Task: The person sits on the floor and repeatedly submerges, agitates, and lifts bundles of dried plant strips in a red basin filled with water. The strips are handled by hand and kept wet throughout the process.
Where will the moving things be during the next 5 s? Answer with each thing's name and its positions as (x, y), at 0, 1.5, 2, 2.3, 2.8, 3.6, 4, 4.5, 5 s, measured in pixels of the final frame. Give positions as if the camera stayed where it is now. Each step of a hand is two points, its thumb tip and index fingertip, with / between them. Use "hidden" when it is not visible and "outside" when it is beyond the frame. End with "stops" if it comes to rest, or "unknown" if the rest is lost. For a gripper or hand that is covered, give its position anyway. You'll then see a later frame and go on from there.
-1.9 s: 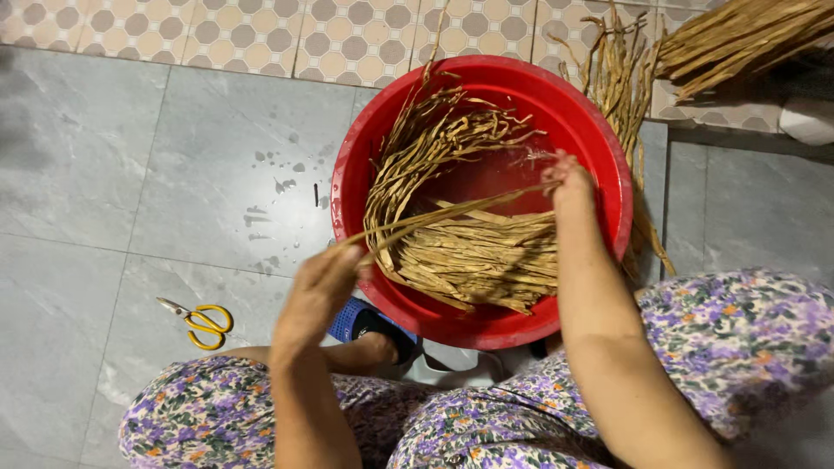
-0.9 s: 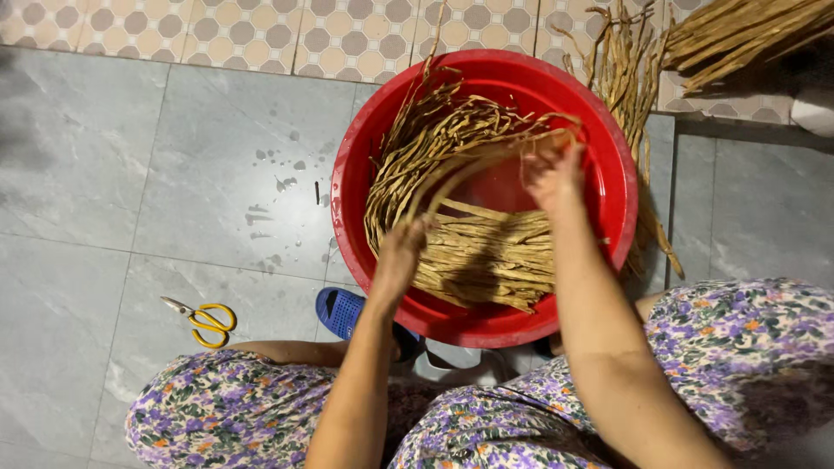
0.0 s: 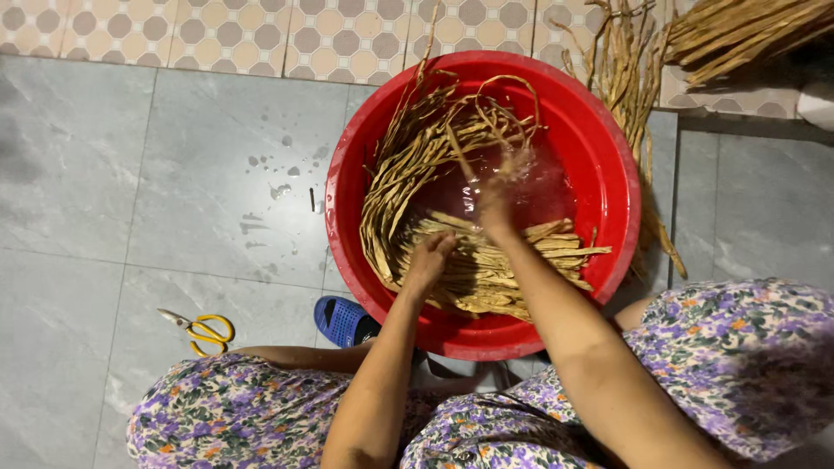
pair of dried plant strips: (490, 128) (638, 102) hidden hidden hidden hidden hidden hidden hidden
pair of dried plant strips: hidden hidden hidden (454, 212) (471, 156) (453, 167) (463, 162) (536, 148) (638, 88)
left hand: (450, 236)/(448, 230) (393, 179)/(396, 162) (384, 190)/(388, 180) (379, 199)/(381, 189) (387, 199)/(390, 190) (421, 208)/(424, 199) (424, 213)/(426, 203) (439, 230)/(419, 202) (437, 226)/(422, 205)
right hand: (489, 194)/(484, 190) (648, 165)/(659, 167) (602, 136)/(596, 138) (479, 209)/(487, 196) (500, 178)/(502, 183) (494, 193)/(493, 185) (493, 185)/(497, 193) (593, 131)/(593, 136) (822, 78)/(809, 82)

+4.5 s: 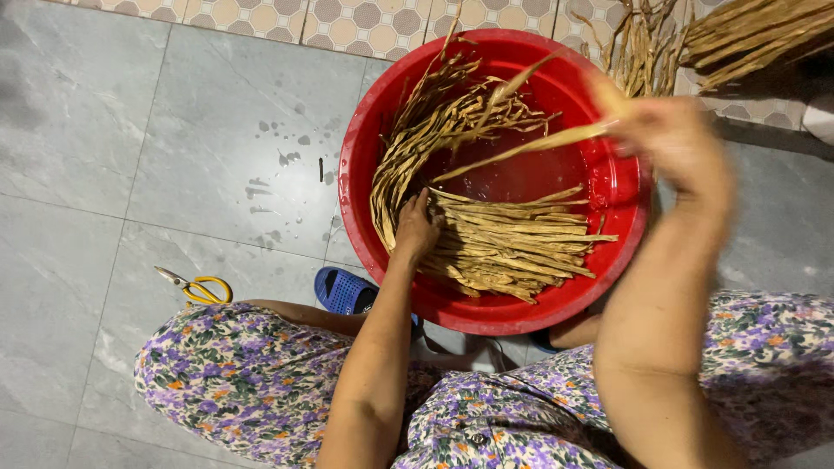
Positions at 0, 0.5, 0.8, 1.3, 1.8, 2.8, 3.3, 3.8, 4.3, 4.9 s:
pair of dried plant strips: (547, 138) (654, 84) (583, 113) (481, 130) (471, 127) (451, 151) (456, 209) (421, 135) (469, 195) (440, 135)
left hand: (440, 216)/(423, 187) (439, 212)/(426, 190) (449, 206)/(446, 195) (439, 189)/(446, 191) (437, 199)/(451, 204) (411, 220)/(418, 230) (366, 234)/(380, 241) (420, 219)/(425, 225) (371, 233)/(382, 250) (435, 232)/(437, 243)
right hand: (605, 124)/(604, 130) outside/(821, 89) (579, 110)/(574, 110) (442, 179)/(437, 181) (444, 180)/(433, 183) (450, 161)/(436, 172) (561, 157)/(549, 155) (413, 190)/(401, 190) (571, 141)/(546, 146) (440, 178)/(428, 184)

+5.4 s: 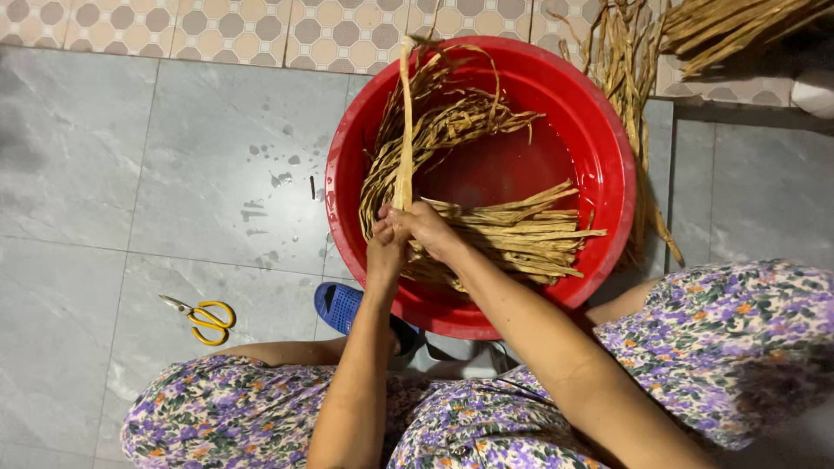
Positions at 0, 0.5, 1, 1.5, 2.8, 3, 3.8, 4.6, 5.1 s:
pair of dried plant strips: (407, 143) (470, 211) (404, 162) (448, 168) (465, 150) (505, 190) (485, 172) (488, 165) (571, 112)
left hand: (410, 226)/(418, 230) (387, 264)/(402, 262) (427, 236)/(430, 241) (409, 216)/(416, 221) (445, 216)/(452, 220) (448, 239)/(457, 253) (436, 234)/(439, 241) (454, 235)/(452, 221) (441, 224)/(441, 211)
right hand: (392, 208)/(381, 211) (578, 142)/(555, 146) (413, 200)/(403, 202) (513, 154)/(488, 170) (451, 184)/(442, 186) (505, 168)/(492, 171) (471, 181)/(464, 184) (511, 191)/(511, 198) (666, 35)/(653, 38)

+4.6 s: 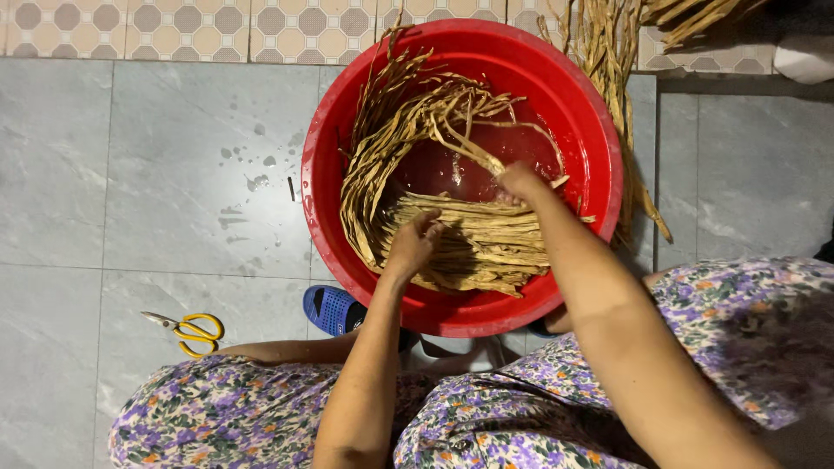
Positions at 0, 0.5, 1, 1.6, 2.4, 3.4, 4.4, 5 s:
pair of dried plant strips: (472, 150) (553, 91) (617, 87) hidden hidden hidden hidden hidden
pair of dried plant strips: hidden hidden hidden hidden hidden hidden (458, 127) (514, 48)
left hand: (442, 225)/(440, 211) (428, 215)/(428, 202) (422, 219)/(421, 206) (425, 219)/(426, 207) (428, 211)/(427, 200) (432, 217)/(427, 208) (445, 222)/(432, 186) (424, 204)/(406, 186)
right hand: (497, 176)/(498, 182) (647, 6)/(633, 8) (644, 110)/(637, 110) (660, 88)/(652, 81) (564, 108)/(549, 98) (515, 179)/(494, 151) (495, 123)/(494, 130) (730, 0)/outside

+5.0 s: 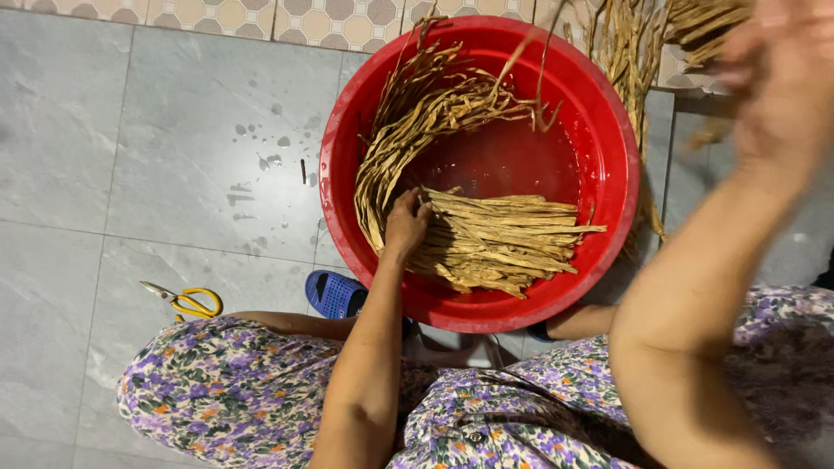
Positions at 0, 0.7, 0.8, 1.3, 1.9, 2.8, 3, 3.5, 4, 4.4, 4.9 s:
pair of dried plant strips: (541, 52) (499, 112) (483, 128) (453, 111) (445, 144) (419, 145) (430, 140) (440, 160) (455, 148) (414, 142) (442, 128)
left hand: (430, 200)/(414, 181) (440, 216)/(440, 204) (444, 208)/(444, 196) (443, 189)/(451, 190) (409, 208)/(417, 212) (391, 200)/(397, 199) (425, 210)/(425, 211) (364, 208)/(373, 221) (443, 222)/(449, 231) (401, 207)/(409, 203) (428, 214)/(438, 212)
right hand: (761, 25)/(742, 13) (499, 169)/(497, 168) (468, 166)/(464, 171) (441, 163)/(434, 171) (517, 120)/(469, 135) (479, 136)/(453, 153) (415, 182)/(407, 180) (564, 125)/(537, 135) (442, 177)/(434, 168) (533, 122)/(500, 139) (432, 160)/(416, 173)

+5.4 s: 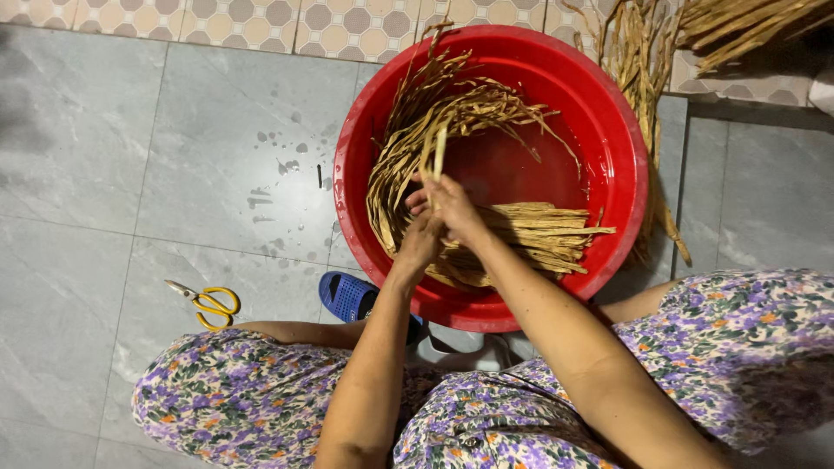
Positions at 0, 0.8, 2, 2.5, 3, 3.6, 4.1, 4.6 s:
pair of dried plant strips: (437, 146) (436, 151) (444, 152) (481, 174) (549, 153) (649, 120) hidden hidden
left hand: (437, 211)/(452, 221) (406, 214)/(417, 221) (468, 203)/(475, 207) (489, 220)/(493, 210) (460, 207)/(467, 201) (444, 206)/(451, 197) (422, 188)/(423, 179) (482, 243)/(480, 221)
right hand: (430, 178)/(414, 178) (527, 141)/(488, 155) (470, 186)/(470, 180) (513, 194)/(522, 207) unknown

